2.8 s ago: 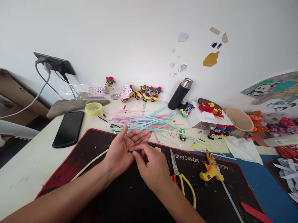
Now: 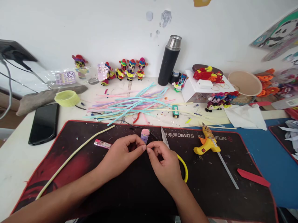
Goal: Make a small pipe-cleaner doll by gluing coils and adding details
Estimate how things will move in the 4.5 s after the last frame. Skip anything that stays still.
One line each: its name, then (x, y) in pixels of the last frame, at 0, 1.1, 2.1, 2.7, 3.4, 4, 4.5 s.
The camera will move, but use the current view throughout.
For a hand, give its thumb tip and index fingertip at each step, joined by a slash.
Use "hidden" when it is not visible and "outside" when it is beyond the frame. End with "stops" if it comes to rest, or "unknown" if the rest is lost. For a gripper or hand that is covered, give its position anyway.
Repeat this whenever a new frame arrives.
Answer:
yellow hot glue gun: (209, 142) (209, 142) (216, 146) (211, 152) (193, 142) (231, 97) (194, 92)
left hand: (147, 145)/(144, 151) (162, 152)/(154, 158) (209, 165)/(208, 170) (196, 189)/(198, 193) (136, 152)/(139, 155) (133, 151)/(137, 154) (162, 184)/(164, 184)
right hand: (149, 149)/(146, 150) (192, 150)/(189, 153) (218, 152)/(206, 162) (204, 156)/(195, 159) (187, 146)/(186, 158) (214, 103)/(204, 115) (186, 88)/(181, 105)

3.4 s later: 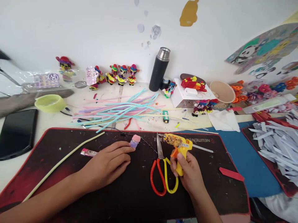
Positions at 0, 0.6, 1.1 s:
yellow hot glue gun: (182, 146) (209, 106) (181, 100)
left hand: (127, 160)/(130, 162) (124, 159)/(129, 161) (153, 190)/(155, 190)
right hand: (176, 151)/(175, 162) (197, 114)/(190, 123) (174, 100)/(171, 113)

